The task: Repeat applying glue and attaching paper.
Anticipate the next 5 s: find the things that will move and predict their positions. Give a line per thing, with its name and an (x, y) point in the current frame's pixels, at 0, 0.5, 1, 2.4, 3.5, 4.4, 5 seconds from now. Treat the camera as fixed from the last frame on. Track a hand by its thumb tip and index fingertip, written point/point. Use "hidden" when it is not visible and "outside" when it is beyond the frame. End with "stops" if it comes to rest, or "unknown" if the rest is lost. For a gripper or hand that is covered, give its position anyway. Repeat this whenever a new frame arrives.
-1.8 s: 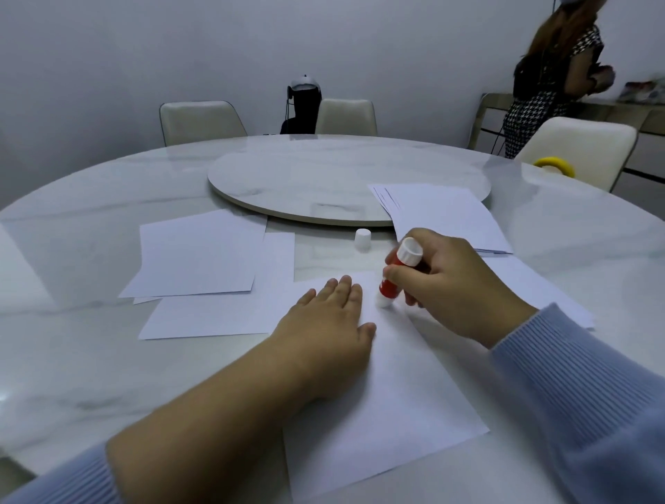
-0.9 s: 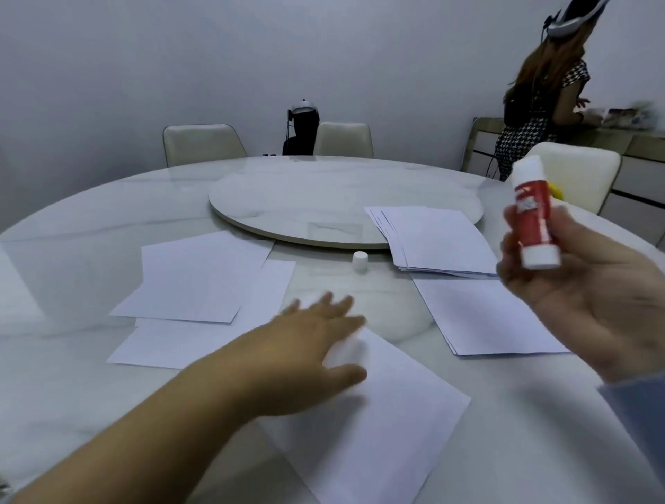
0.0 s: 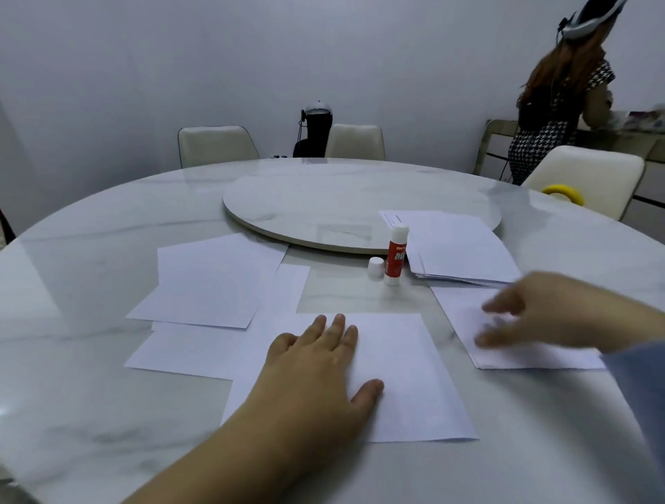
white paper sheet: (348, 376) (357, 402) (357, 402) hidden hidden hidden hidden
white paper sheet: (504, 324) (528, 319) (513, 245) (354, 374) (359, 368) (351, 379) (358, 384)
left hand: (378, 370)/(359, 305) (384, 373)/(362, 309) (369, 266)/(301, 151) (270, 390)/(272, 352) (266, 398)/(272, 354) (342, 344)/(336, 296) (329, 346)/(313, 296)
right hand: (467, 344)/(474, 309) (547, 335)/(515, 324) (610, 198)/(611, 186) (424, 349)/(415, 353) (422, 350)/(410, 348) (351, 346)/(352, 301) (375, 343)/(389, 301)

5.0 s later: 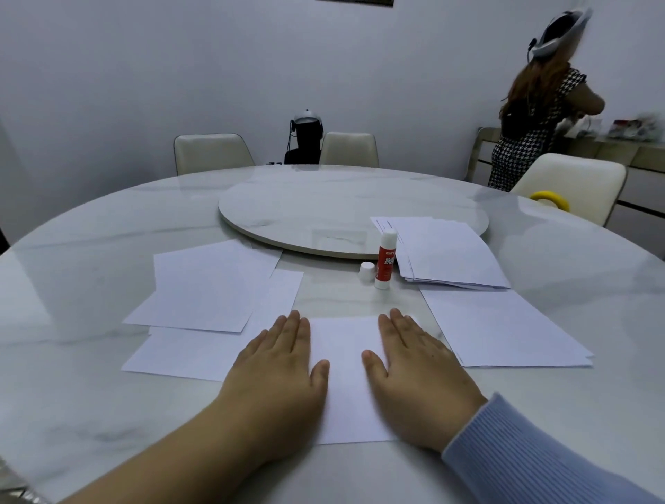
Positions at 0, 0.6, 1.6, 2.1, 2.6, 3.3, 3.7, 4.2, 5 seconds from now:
red and white glue stick: (386, 259) (386, 259) (386, 259) (386, 259) (450, 218) (463, 279) (404, 287) (399, 294) (421, 334)
white paper sheet: (345, 378) (362, 375) (450, 245) (451, 251) stops
white paper sheet: (205, 288) (205, 288) (205, 275) (233, 288) (306, 324) (328, 371) (314, 371) stops
left hand: (322, 348)/(306, 300) (324, 351)/(287, 297) (216, 298)/(218, 310) (275, 302)/(272, 313) (273, 357)/(278, 349) (424, 405)/(392, 322) (387, 370)/(369, 310) stops
right hand: (366, 344)/(380, 304) (391, 338)/(399, 284) (452, 274)/(462, 268) (377, 256)/(399, 241) (440, 212)/(444, 213) (442, 275)/(453, 265) (396, 278)/(398, 282) (388, 288)/(393, 293) (406, 320)/(415, 331)

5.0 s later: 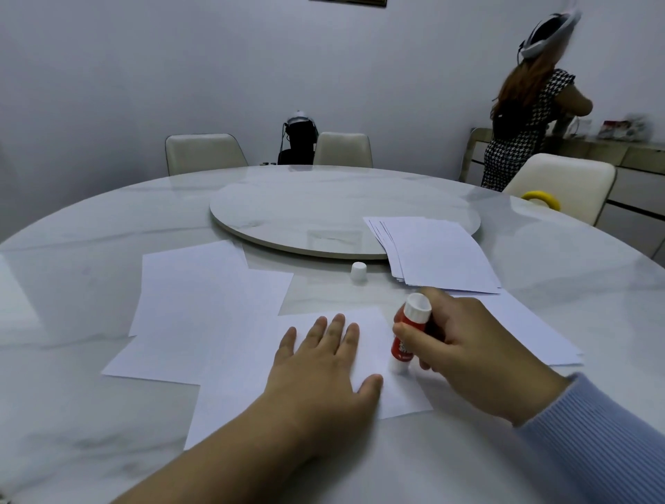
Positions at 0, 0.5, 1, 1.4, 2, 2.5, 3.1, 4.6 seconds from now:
red and white glue stick: (408, 334) (561, 297) (403, 287) (389, 302) (466, 437) (516, 295) (400, 298) (383, 288)
white paper sheet: (303, 372) (319, 389) (347, 395) (341, 395) (341, 395) (318, 372) (318, 379) (347, 396)
left hand: (376, 369)/(360, 312) (373, 409)/(389, 344) (370, 339)/(368, 295) (369, 345)/(366, 303) (369, 346)/(365, 304) (383, 352)/(374, 304) (392, 374)/(380, 316) (363, 340)/(354, 300)
right hand: (395, 320)/(403, 331) (587, 275)/(561, 287) (396, 283)/(396, 282) (381, 296)/(387, 300) (439, 426)/(445, 418) (513, 289)/(506, 292) (390, 294)/(390, 294) (374, 285)/(374, 284)

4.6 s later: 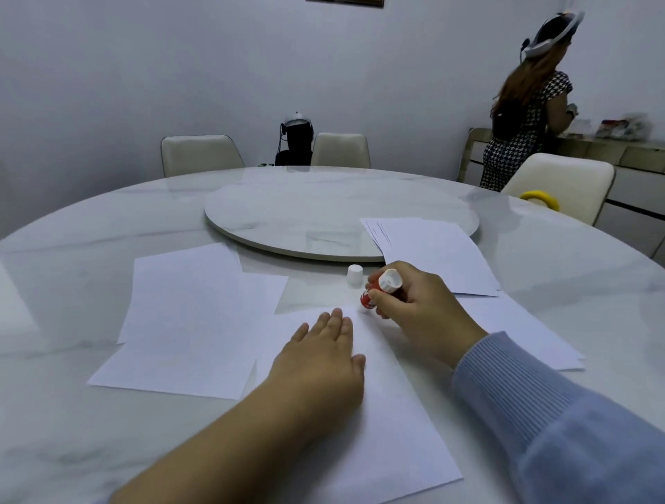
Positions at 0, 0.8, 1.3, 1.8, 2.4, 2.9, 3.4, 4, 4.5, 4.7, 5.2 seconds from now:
red and white glue stick: (378, 292) (552, 384) (424, 230) (375, 261) stops
white paper sheet: (343, 403) (345, 403) (317, 398) (303, 392) (325, 449) (325, 449) (325, 449) (325, 449) (325, 449) (325, 449) hidden
white paper sheet: (509, 325) (509, 325) (509, 325) (509, 325) (493, 336) (458, 332) (392, 324) (331, 336) (321, 369) (319, 372) (324, 375)
left hand: (359, 345)/(349, 304) (356, 343)/(342, 305) (357, 409)/(365, 336) (355, 392)/(342, 324) (363, 378)/(338, 321) (350, 334)/(328, 284) (212, 246)/(269, 227) (244, 338)/(247, 323) (244, 376)/(239, 359) (239, 380)/(232, 369) (246, 385)/(244, 362)
right hand: (370, 289)/(370, 288) (543, 377)/(530, 376) (407, 247)/(413, 226) (364, 267)/(386, 243) (501, 369)/(507, 378) unknown

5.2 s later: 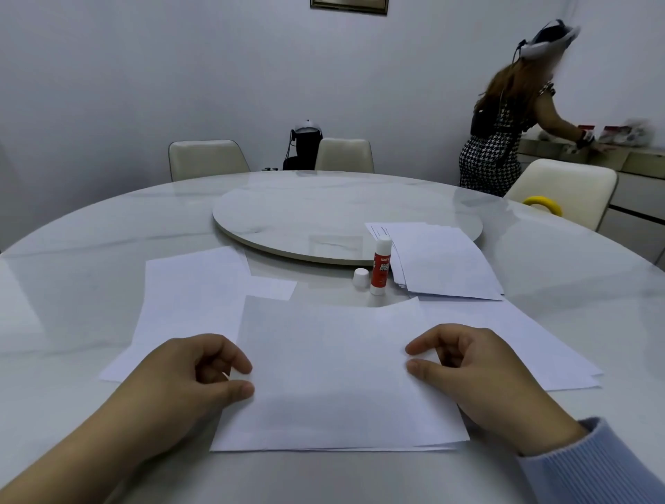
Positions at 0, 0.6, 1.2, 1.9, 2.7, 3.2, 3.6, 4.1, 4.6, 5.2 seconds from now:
white paper sheet: (335, 374) (334, 374) (333, 376) (329, 387) (326, 390) (329, 389) (328, 370) (495, 137) (443, 250) (439, 254)
white paper sheet: (268, 289) (268, 289) (268, 289) (268, 289) (268, 289) (268, 289) (268, 289) (215, 340) (233, 347) (273, 370)
left hand: (257, 385)/(256, 362) (254, 388)/(254, 367) (251, 392)/(255, 370) (318, 346)/(309, 301) (295, 353)/(286, 306) (293, 355)/(255, 306) (268, 328)/(246, 297) (274, 332)/(262, 326) (317, 354)/(294, 337) (347, 412)/(337, 349)
right hand: (405, 358)/(408, 357) (403, 359)/(406, 357) (400, 362)/(405, 359) (343, 354)/(349, 311) (359, 351)/(373, 313) (355, 351)/(391, 303) (406, 362)/(389, 322) (513, 209)/(514, 188) (435, 281)/(441, 270) (378, 268)/(400, 252)

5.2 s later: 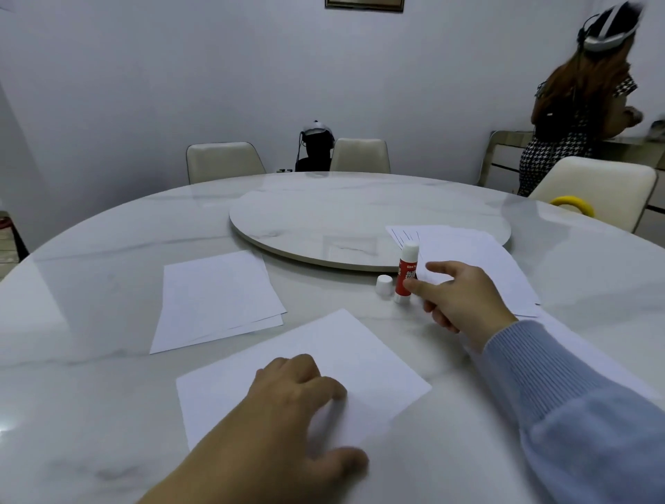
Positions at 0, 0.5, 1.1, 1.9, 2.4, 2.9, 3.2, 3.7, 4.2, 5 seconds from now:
red and white glue stick: (406, 273) (405, 274) (475, 276) (442, 364) outside (459, 285) (380, 303) (438, 391) (427, 355) (416, 317)
white paper sheet: (296, 390) (326, 406) (329, 423) (329, 423) (331, 420) (360, 425) (354, 427) (354, 427) (325, 433) (318, 402)
left hand: (379, 443)/(364, 368) outside/(392, 413) (421, 386)/(399, 328) (398, 381)/(399, 331) (403, 392)/(411, 340) (363, 355)/(355, 307) (365, 362)/(361, 316) (365, 361)/(360, 316) (364, 408)/(409, 372) (392, 377)/(382, 326)
right hand: (405, 277)/(427, 259) (390, 284)/(405, 272) (463, 274)/(467, 282) (424, 341)/(441, 354) (651, 354)/(615, 376) (444, 286)/(443, 283) (374, 296)/(377, 300) (428, 390)/(436, 390) unknown

